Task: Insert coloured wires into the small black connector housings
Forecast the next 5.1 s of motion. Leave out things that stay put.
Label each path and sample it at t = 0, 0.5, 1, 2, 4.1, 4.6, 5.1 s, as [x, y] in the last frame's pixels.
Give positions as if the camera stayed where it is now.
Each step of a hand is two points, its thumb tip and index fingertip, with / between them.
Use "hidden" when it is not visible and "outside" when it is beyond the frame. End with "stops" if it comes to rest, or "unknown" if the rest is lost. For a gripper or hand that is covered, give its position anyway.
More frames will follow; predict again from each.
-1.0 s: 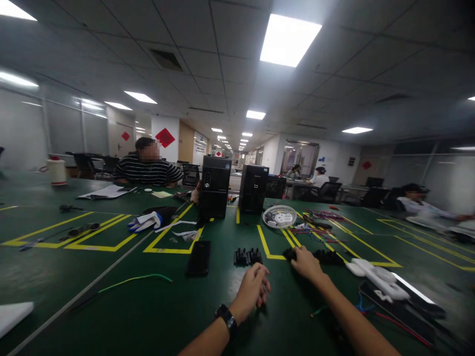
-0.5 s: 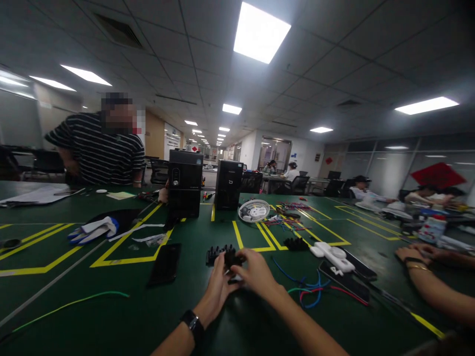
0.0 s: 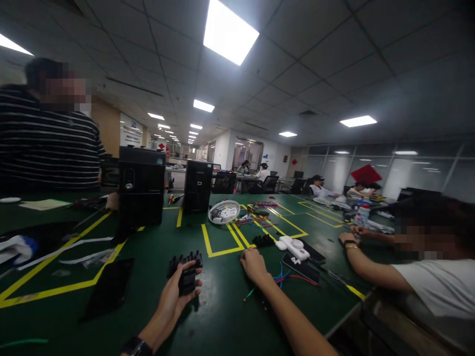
black connector housing: [188, 280] [184, 276] [183, 272] [197, 270] hidden [198, 286] [211, 255]
long blue wire: [256, 269] [224, 245] [203, 264] [207, 258] hidden outside outside
left hand: [187, 264]/[195, 260] [182, 263]/[191, 258] [178, 258]/[188, 253] [192, 264]/[197, 254] unknown
right hand: [244, 258]/[244, 257] [223, 244]/[221, 246] [207, 266]/[204, 268] [204, 264]/[209, 274] unknown

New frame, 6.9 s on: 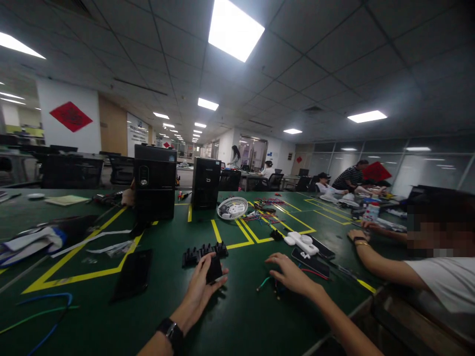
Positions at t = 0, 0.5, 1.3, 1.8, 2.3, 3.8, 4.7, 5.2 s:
black connector housing: [213, 269] [210, 271] [204, 266] [208, 268] [211, 268] [199, 257] [215, 270] [234, 246]
yellow-green wire: [264, 283] [264, 254] [222, 265] [222, 266] [224, 264] [209, 266] [70, 341] [70, 341]
left hand: [212, 258]/[214, 254] [209, 260]/[214, 254] [200, 253]/[206, 251] [204, 255]/[209, 252] [207, 256]/[211, 252] [186, 247]/[189, 244] [206, 256]/[212, 255] [216, 261]/[214, 255]
right hand: [271, 271]/[265, 262] [266, 254]/[264, 254] [222, 263]/[218, 263] [222, 264]/[218, 261] [222, 263]/[214, 257] [217, 271]/[215, 278] [221, 280]/[212, 254] [237, 254]/[229, 236]

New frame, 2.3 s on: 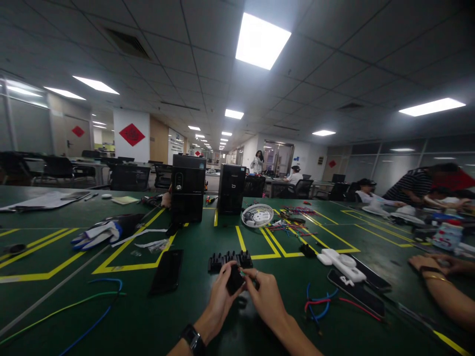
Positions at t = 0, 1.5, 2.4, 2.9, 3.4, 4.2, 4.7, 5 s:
black connector housing: [235, 280] [223, 266] [239, 283] [258, 259] stops
black connector housing: [307, 251] [307, 251] [307, 251] [307, 251] [307, 251] [306, 254] [228, 280] [233, 282]
yellow-green wire: [248, 277] [233, 277] [116, 328] stops
left hand: [231, 266]/[235, 263] [211, 255]/[214, 251] [230, 267]/[236, 265] [240, 273]/[238, 266] [240, 279]/[240, 268] [249, 282]/[242, 270] [223, 269]/[229, 263] [229, 270]/[237, 266]
right hand: [247, 276]/[238, 269] [241, 285]/[239, 292] [245, 296]/[237, 265] [262, 267]/[253, 247] [260, 265]/[257, 239] [297, 252]/[300, 247] [247, 274]/[245, 254] [318, 277]/[311, 271]

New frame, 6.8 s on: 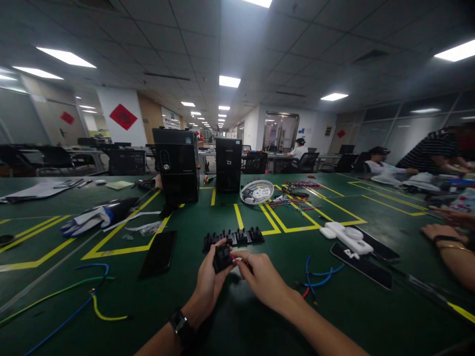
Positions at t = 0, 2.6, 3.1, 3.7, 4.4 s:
black connector housing: [223, 259] [229, 274] [272, 233] [267, 234] [310, 227]
black connector housing: [210, 242] [210, 242] [210, 242] [210, 242] [224, 237]
left hand: [216, 246]/[224, 240] [235, 260]/[234, 250] [243, 258]/[239, 251] [243, 258]/[247, 256] [233, 237]/[227, 232]
right hand: [239, 261]/[226, 253] [219, 277]/[221, 240] [276, 244]/[269, 222] [275, 233]/[271, 216] [294, 263]/[295, 254]

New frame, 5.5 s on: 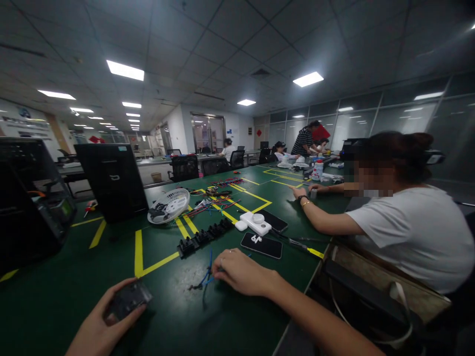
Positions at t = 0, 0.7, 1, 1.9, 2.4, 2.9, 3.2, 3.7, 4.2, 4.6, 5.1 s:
black connector housing: [131, 300] [111, 303] [112, 305] [104, 304] [107, 302] [105, 300] [102, 301] [101, 304] [92, 315] [96, 323] [96, 311]
blue wire: [207, 277] [139, 284] [148, 281] [136, 304] [137, 302] [141, 300] [141, 301] [138, 305] [129, 305] [121, 318] [132, 296]
left hand: [145, 298]/[135, 280] [128, 308]/[113, 282] [124, 306]/[108, 282] [94, 304]/[88, 293] [97, 307]/[92, 292] [106, 307]/[95, 290] [109, 303]/[95, 288] [108, 302]/[91, 288] [77, 301]/[76, 287] [74, 307]/[91, 290] [68, 318]/[60, 297]
right hand: [216, 276]/[215, 278] [138, 287]/[142, 278] [142, 290]/[146, 280] [132, 312]/[132, 307] [127, 312]/[126, 312] [129, 311]/[126, 311] [129, 313]/[126, 311] [121, 324]/[115, 318] [119, 319]/[114, 314] [114, 332]/[120, 321] [113, 325]/[127, 315]

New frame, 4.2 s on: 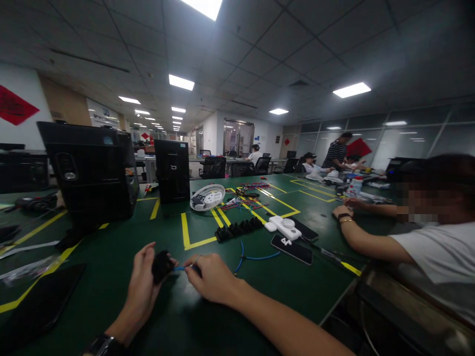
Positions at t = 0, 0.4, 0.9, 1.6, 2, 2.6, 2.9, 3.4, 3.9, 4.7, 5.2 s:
black connector housing: [163, 266] [164, 273] [164, 264] [168, 271] [171, 275] [154, 250] stops
black connector housing: [223, 234] [223, 234] [223, 234] [223, 234] [223, 234] [216, 241] [201, 248] [191, 265] [173, 254] [177, 255] [180, 256]
blue wire: [180, 269] [172, 277] [181, 263] [155, 251] outside stops
blue wire: [241, 257] [241, 257] [241, 257] [241, 257] [241, 257] [241, 257] [241, 257] [241, 257] [203, 232] [186, 267] [189, 265]
left hand: [159, 251]/[156, 242] [155, 255]/[164, 247] [152, 262]/[147, 246] unknown
right hand: [187, 271]/[182, 268] [184, 279]/[184, 274] [184, 274]/[189, 272] [150, 260]/[146, 259] [157, 246]/[146, 239] [223, 242]/[213, 237] [209, 253]/[202, 247] [240, 255]/[227, 254] [202, 237]/[198, 240] [187, 264]/[175, 261] [189, 263]/[178, 259]

